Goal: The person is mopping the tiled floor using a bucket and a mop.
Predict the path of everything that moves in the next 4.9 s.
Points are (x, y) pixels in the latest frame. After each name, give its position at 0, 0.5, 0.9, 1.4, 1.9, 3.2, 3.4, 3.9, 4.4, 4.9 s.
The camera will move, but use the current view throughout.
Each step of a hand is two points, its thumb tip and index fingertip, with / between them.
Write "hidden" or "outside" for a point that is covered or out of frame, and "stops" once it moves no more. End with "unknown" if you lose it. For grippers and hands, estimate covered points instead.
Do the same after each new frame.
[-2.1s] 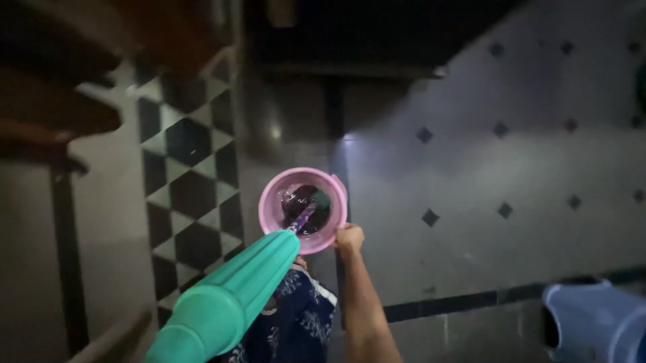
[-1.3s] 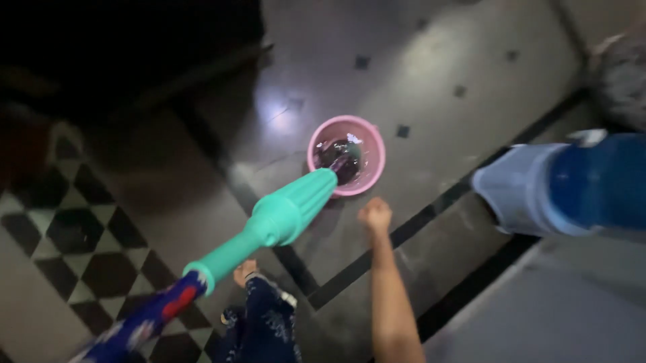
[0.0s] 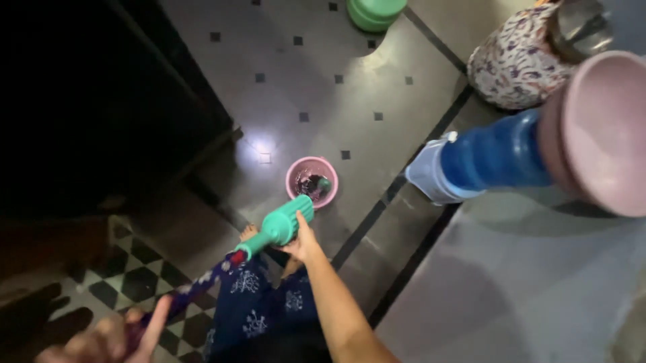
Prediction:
mop with floral handle and green wringer: (278, 228) (224, 227) (247, 241) (242, 255) (259, 251) (261, 233) (251, 241) (248, 245) (299, 207) (299, 214)
left hand: (96, 338)/(113, 346) (155, 239)/(189, 246) (284, 226)/(262, 202) (266, 230)/(264, 224) (253, 254)/(250, 249) (255, 239)/(252, 253) (253, 248)/(244, 253) (262, 210)/(261, 215) (322, 187)/(318, 191) (318, 185)/(319, 188)
right hand: (297, 209)/(288, 215) (235, 217)/(256, 227) (252, 246)/(261, 246) (304, 227)/(296, 232) (299, 200)/(294, 203) (309, 179)/(302, 182) (301, 185)/(297, 187) (306, 192)/(311, 185) (312, 193)/(317, 187) (334, 184)/(317, 188)

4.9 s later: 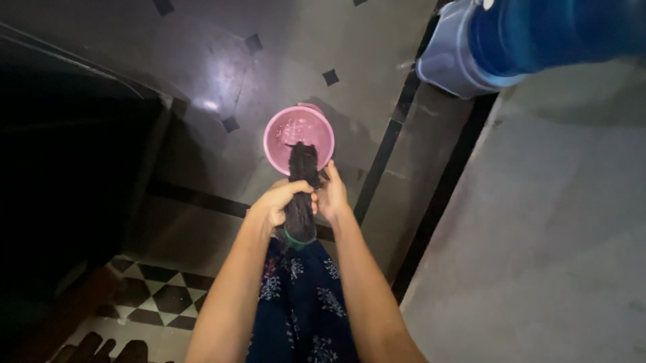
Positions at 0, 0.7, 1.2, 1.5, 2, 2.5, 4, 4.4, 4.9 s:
mop with floral handle and green wringer: (300, 230) (296, 238) (302, 238) (302, 233) (233, 297) (298, 214) (236, 281) (230, 283) (296, 209)
left hand: (310, 188)/(313, 189) (289, 177)/(312, 188) (312, 193)/(312, 192) (324, 193)/(322, 191) (327, 174)/(314, 181) (317, 186)/(302, 183) (310, 179)/(300, 182) (320, 179)/(307, 178) (305, 225)/(291, 208)
right hand: (332, 162)/(312, 172) (319, 155)/(312, 157) (334, 172)/(331, 171) (320, 151)/(311, 148) (309, 146)/(311, 143) (304, 148)/(306, 145) (306, 141)/(310, 135) (306, 142)/(317, 135) (285, 245)/(282, 232)

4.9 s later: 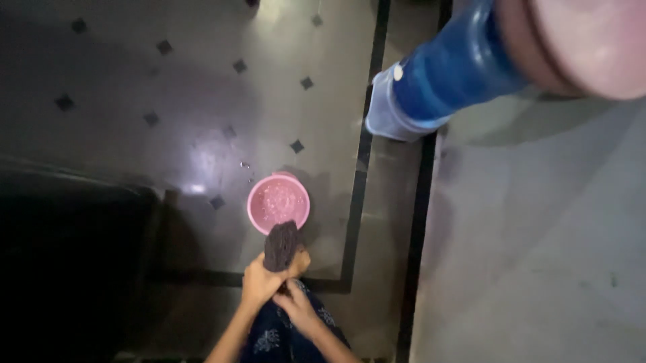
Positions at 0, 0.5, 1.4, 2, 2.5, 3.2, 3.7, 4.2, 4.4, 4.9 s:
mop with floral handle and green wringer: (281, 257) outside outside (293, 254) (294, 171) (329, 118) outside outside outside outside
left hand: (288, 268)/(276, 256) (254, 294)/(246, 271) (323, 192)/(306, 206) outside/(248, 339) (268, 358)/(261, 351) (414, 302)/(386, 289) (336, 171)/(317, 157) (267, 96)/(250, 84) (268, 88)/(253, 82) outside
right hand: (277, 291)/(273, 281) (233, 360)/(251, 315) (281, 293)/(292, 253) (327, 106)/(333, 124) (313, 154)/(347, 133) (338, 188)/(343, 194) (301, 79)/(316, 70) (253, 75)/(255, 84) (254, 57)/(255, 70) outside

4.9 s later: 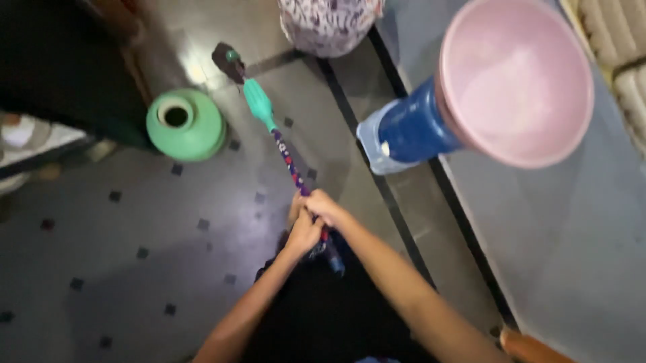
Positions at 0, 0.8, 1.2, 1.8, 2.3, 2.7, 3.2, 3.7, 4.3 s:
mop with floral handle and green wringer: (265, 114) (221, 11) outside outside outside outside (283, 67) outside outside
left hand: (323, 214)/(308, 198) (270, 111)/(266, 111) (260, 72)/(269, 81) (255, 18)/(266, 51) outside/(202, 6) (193, 8)/(208, 22) (225, 43)/(227, 59) (200, 56)/(208, 67) (189, 22)/(198, 30)
right hand: (299, 198)/(299, 205) (261, 100)/(263, 109) (266, 71)/(268, 59) (289, 62)/(290, 61) outside outside (334, 169)/(334, 152) (329, 65)/(330, 51) outside

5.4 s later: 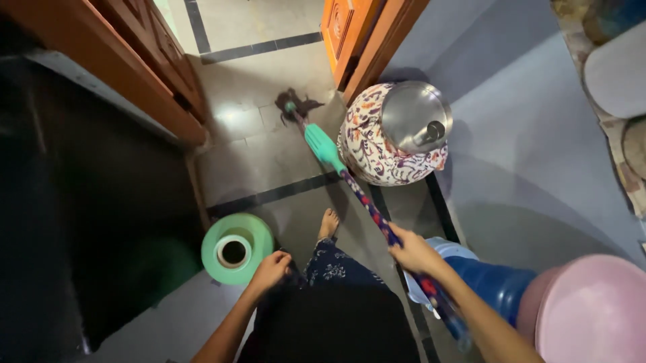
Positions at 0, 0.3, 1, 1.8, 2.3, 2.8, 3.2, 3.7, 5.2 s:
mop with floral handle and green wringer: (330, 156) (319, 88) (317, 126) (291, 128) (261, 58) (262, 116) (300, 221) (251, 169) (221, 75)
left hand: (290, 255)/(291, 257) (310, 221)/(310, 222) (370, 204)/(379, 175) (337, 210)/(340, 178) (309, 111)/(310, 100) (331, 172)/(330, 165) (417, 297)/(407, 276) (332, 225)/(330, 222) (267, 204)/(254, 185)
right hand: (391, 247)/(387, 220) (370, 161)/(367, 144) (389, 210)/(382, 194) (354, 211)/(348, 186) (311, 117)/(306, 110) (332, 180)/(330, 170) (417, 305)/(404, 275) (334, 239)/(329, 228) (272, 155)/(262, 132)

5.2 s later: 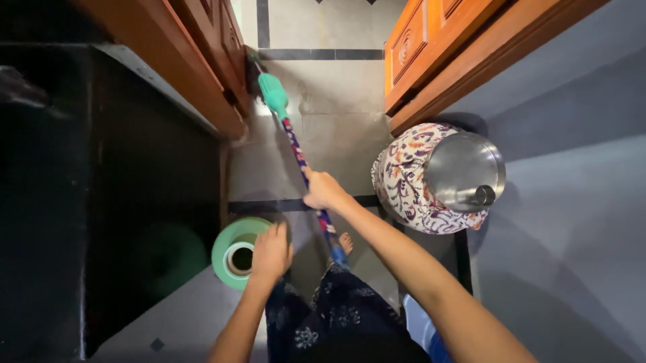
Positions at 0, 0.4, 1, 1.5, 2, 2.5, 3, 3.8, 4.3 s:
mop with floral handle and green wringer: (279, 105) (294, 114) (341, 275) (324, 159) (302, 136) (341, 306) (364, 287) (314, 212) (331, 235)
left hand: (292, 246)/(284, 223) (288, 298)/(282, 285) (274, 308)/(268, 297) (279, 287)/(274, 280) (269, 303)/(265, 293) (245, 351)/(242, 341) (256, 346)/(250, 337) (355, 257)/(348, 218) (399, 259)/(383, 233)
right hand: (309, 197)/(305, 170) (332, 203)/(336, 180) outside (382, 262)/(378, 245) (340, 227)/(341, 214) outside outside (445, 255)/(454, 235) (495, 288)/(501, 270)

